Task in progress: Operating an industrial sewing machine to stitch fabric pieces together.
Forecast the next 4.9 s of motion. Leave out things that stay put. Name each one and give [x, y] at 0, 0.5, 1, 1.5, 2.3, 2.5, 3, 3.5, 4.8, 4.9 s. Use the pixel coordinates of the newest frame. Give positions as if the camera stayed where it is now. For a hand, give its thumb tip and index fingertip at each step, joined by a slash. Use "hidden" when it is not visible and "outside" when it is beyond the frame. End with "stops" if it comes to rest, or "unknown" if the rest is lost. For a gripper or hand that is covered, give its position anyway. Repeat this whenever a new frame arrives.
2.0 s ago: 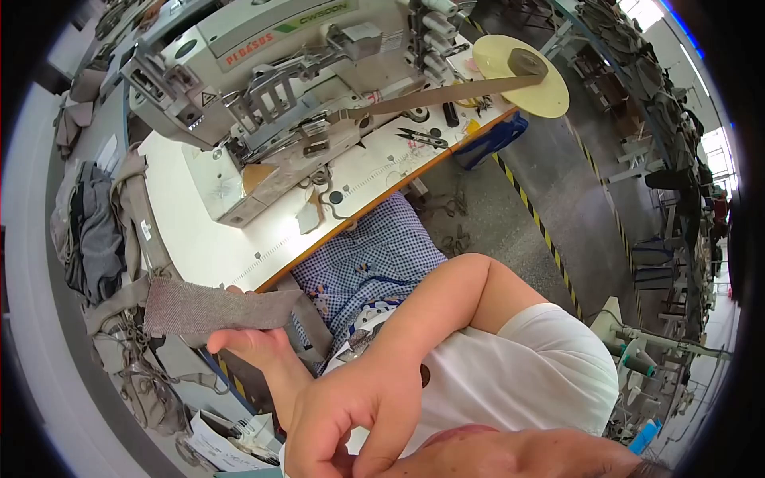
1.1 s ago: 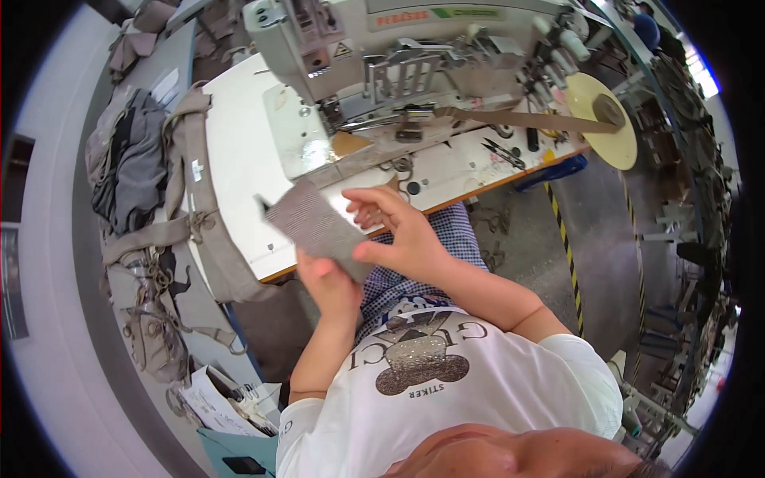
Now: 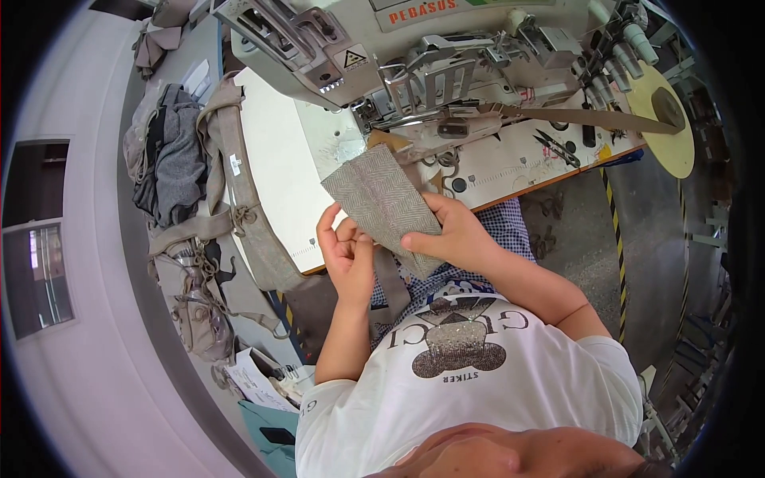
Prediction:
long grey-brown patterned fabric strip: [388, 209] [400, 219] [401, 209] [393, 205] [392, 194] [392, 195] [383, 195] [391, 195] stops
left hand: [368, 233]/[338, 203] [384, 207]/[376, 189] [387, 195]/[389, 168] [379, 205]/[382, 170] [373, 198]/[376, 153] [374, 195]/[376, 152] [362, 193]/[367, 153] [366, 195]/[372, 151] [366, 188]/[376, 142] [366, 188]/[376, 142]
right hand: [402, 243]/[393, 210] [396, 244]/[386, 213] [401, 234]/[389, 207] [421, 178]/[396, 151] [416, 175]/[381, 144] [417, 175]/[382, 145] [405, 183]/[379, 146] [411, 182]/[384, 145] [415, 177]/[388, 151] [416, 178]/[389, 151]

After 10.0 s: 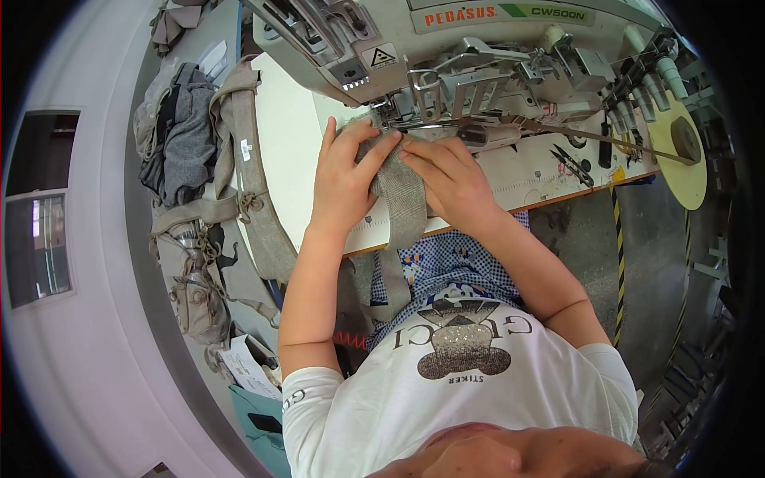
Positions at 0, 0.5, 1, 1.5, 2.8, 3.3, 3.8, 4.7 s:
left hand: [371, 167]/[397, 133] [374, 198]/[387, 170] [377, 200]/[395, 166] [376, 199]/[395, 160] [368, 189]/[392, 147] [366, 183]/[389, 141] [370, 176]/[384, 144] [382, 178]/[393, 159]

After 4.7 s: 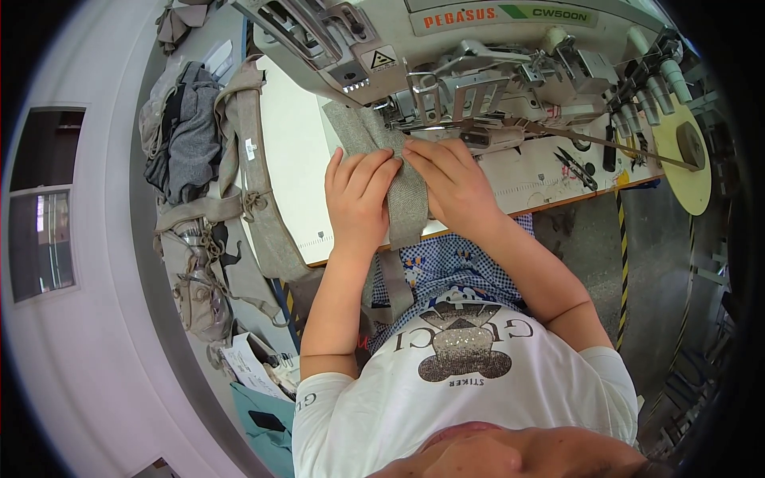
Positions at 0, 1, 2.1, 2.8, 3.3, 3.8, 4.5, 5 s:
left hand: [385, 179]/[396, 160] [374, 168]/[390, 142] [381, 178]/[395, 158] [378, 170]/[392, 147] [377, 167]/[390, 140] [373, 171]/[379, 148] [372, 186]/[391, 160] [369, 183]/[391, 159]

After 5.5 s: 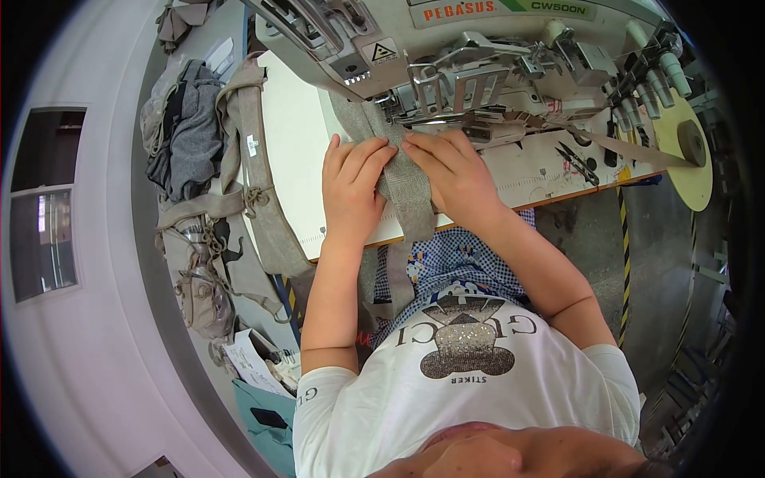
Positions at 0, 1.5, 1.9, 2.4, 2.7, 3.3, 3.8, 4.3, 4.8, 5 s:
left hand: [370, 178]/[391, 149] [373, 176]/[391, 143] [374, 179]/[396, 151] [371, 178]/[396, 147] [371, 175]/[394, 144] [370, 171]/[391, 137] [375, 178]/[373, 150] [383, 177]/[398, 159] stops

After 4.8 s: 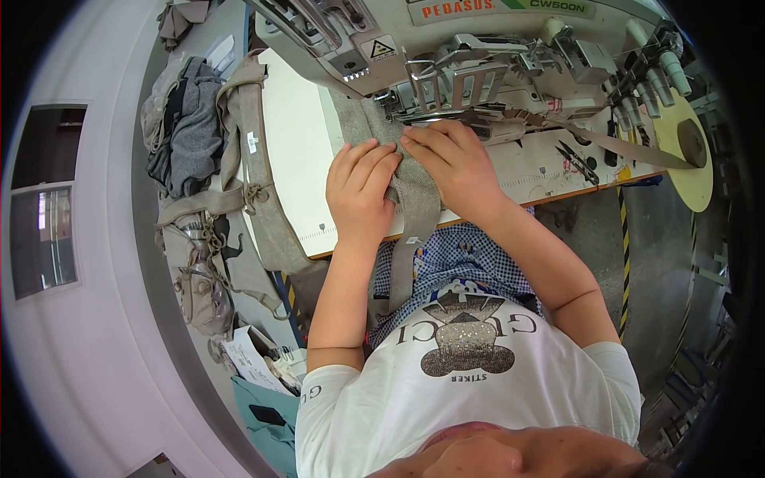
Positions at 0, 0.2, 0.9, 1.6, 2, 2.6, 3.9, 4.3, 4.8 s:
long grey-brown patterned fabric strip: [416, 189] [417, 190] [417, 190] [420, 191] [420, 191] [417, 191] [415, 193] [414, 190] [402, 180]
left hand: [382, 170]/[395, 157] [382, 171]/[395, 155] [385, 171]/[395, 155] [384, 168]/[398, 146] [384, 164]/[396, 141] [382, 164]/[393, 140] [379, 164]/[393, 133] [377, 163]/[391, 131] [366, 162]/[388, 134]

